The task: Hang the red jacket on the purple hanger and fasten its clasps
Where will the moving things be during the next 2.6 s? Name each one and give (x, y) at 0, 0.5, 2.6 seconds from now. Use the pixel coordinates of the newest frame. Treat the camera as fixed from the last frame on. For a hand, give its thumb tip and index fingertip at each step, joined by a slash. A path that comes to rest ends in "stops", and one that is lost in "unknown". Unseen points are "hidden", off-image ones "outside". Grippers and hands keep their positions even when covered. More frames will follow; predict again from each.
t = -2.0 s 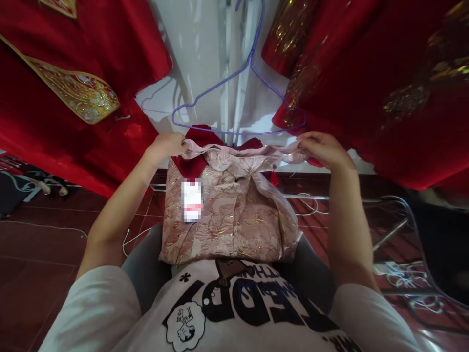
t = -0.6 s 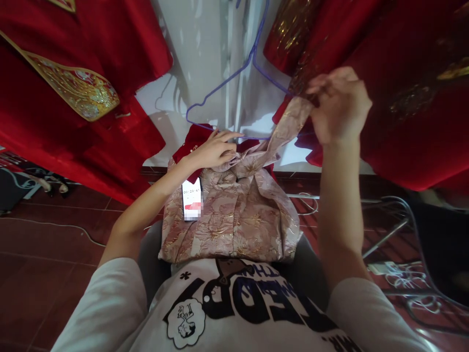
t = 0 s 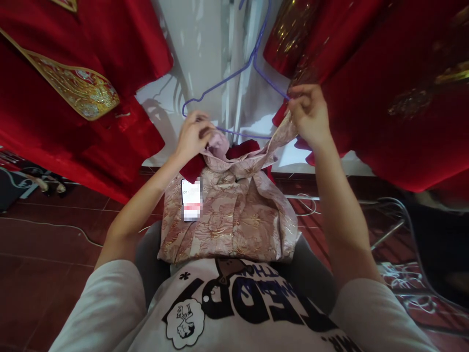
red jacket with jeweled clasps: (195, 166) (195, 166) (208, 141)
left hand: (209, 133)/(212, 133) (182, 114)/(175, 109) (219, 82)/(215, 89)

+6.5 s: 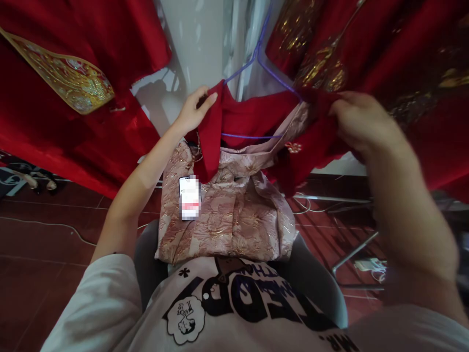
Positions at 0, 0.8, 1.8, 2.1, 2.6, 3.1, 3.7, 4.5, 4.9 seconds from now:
purple hanger: (254, 86) (255, 65) stops
left hand: (215, 92)/(209, 105) (202, 124)/(201, 122) (238, 136)/(235, 132) (240, 136)/(237, 134) (243, 140)/(239, 136) (242, 141)/(241, 140) (241, 141)/(249, 138) (206, 141)/(212, 145) (211, 147)/(217, 146)

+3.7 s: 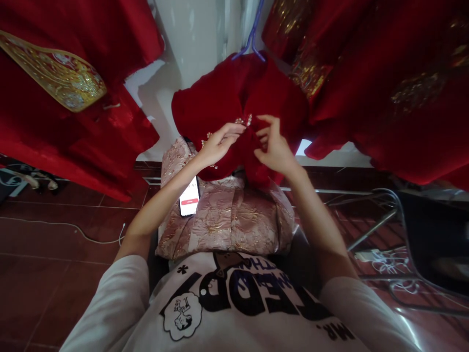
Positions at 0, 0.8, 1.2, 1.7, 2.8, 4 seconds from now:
left hand: (236, 134)/(245, 131) (202, 135)/(207, 139) (207, 141)/(213, 140) (210, 149)/(215, 139) (213, 161)/(215, 158) (219, 170)/(217, 169)
right hand: (252, 147)/(254, 118) (239, 165)/(244, 146) (216, 143)/(223, 137) (219, 143)/(221, 135) (230, 156)/(229, 156) (222, 166)/(225, 165)

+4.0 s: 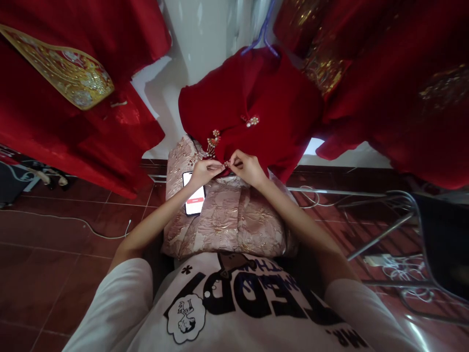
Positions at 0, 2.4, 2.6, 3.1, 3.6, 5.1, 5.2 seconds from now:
left hand: (226, 169)/(223, 168) (232, 165)/(232, 164) (221, 172)/(224, 167) (222, 167)/(225, 162) (226, 166)/(225, 164) (193, 176)/(192, 171) (193, 177)/(192, 171)
right hand: (229, 165)/(233, 165) (246, 155)/(246, 152) (241, 160)/(240, 158) (239, 162)/(238, 162) (234, 166)/(231, 162) stops

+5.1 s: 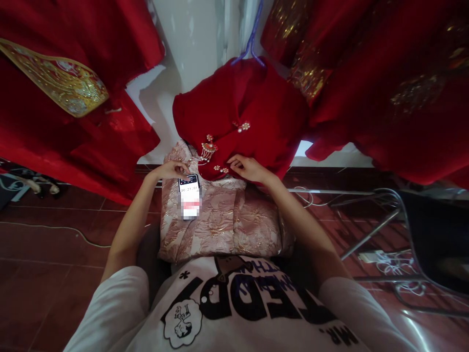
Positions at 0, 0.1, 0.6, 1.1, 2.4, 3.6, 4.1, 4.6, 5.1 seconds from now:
left hand: (189, 179)/(188, 175) (189, 180)/(188, 175) (191, 179)/(189, 175) (206, 168)/(206, 167) (215, 147)/(214, 156) (238, 135)/(238, 124) (247, 128)/(248, 123) (244, 127)/(239, 122) (241, 121)/(233, 121)
right hand: (232, 167)/(227, 165) (232, 167)/(227, 165) (234, 167)/(227, 165) (233, 167)/(227, 166) (241, 156)/(237, 157) (243, 159)/(238, 158) (248, 159)/(240, 157) (246, 155)/(242, 154) (247, 153)/(244, 151)

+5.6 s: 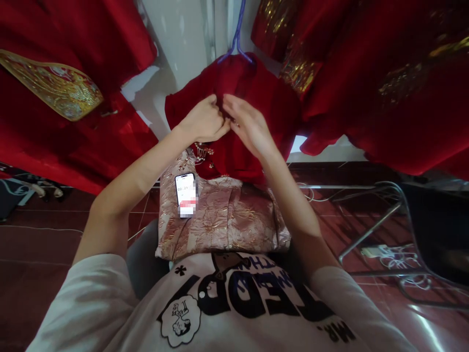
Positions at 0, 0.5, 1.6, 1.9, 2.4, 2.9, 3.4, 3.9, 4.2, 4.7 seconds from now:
red jacket with jeweled clasps: (233, 122) (227, 104) (187, 145) (180, 152) (179, 157) stops
pink brocade dress: (225, 215) (225, 215) (222, 201) stops
purple hanger: (236, 53) (236, 53) (237, 86) (236, 85) (237, 85) (236, 86) (239, 84) (239, 87) stops
right hand: (230, 102)/(222, 99) (245, 108)/(259, 100) (279, 109)/(290, 111) (284, 107)/(288, 101) (297, 102)/(290, 97) (296, 122)/(297, 125) (289, 139)/(294, 119) (315, 126)/(320, 115) (316, 124)/(321, 112) (292, 92)/(290, 82)

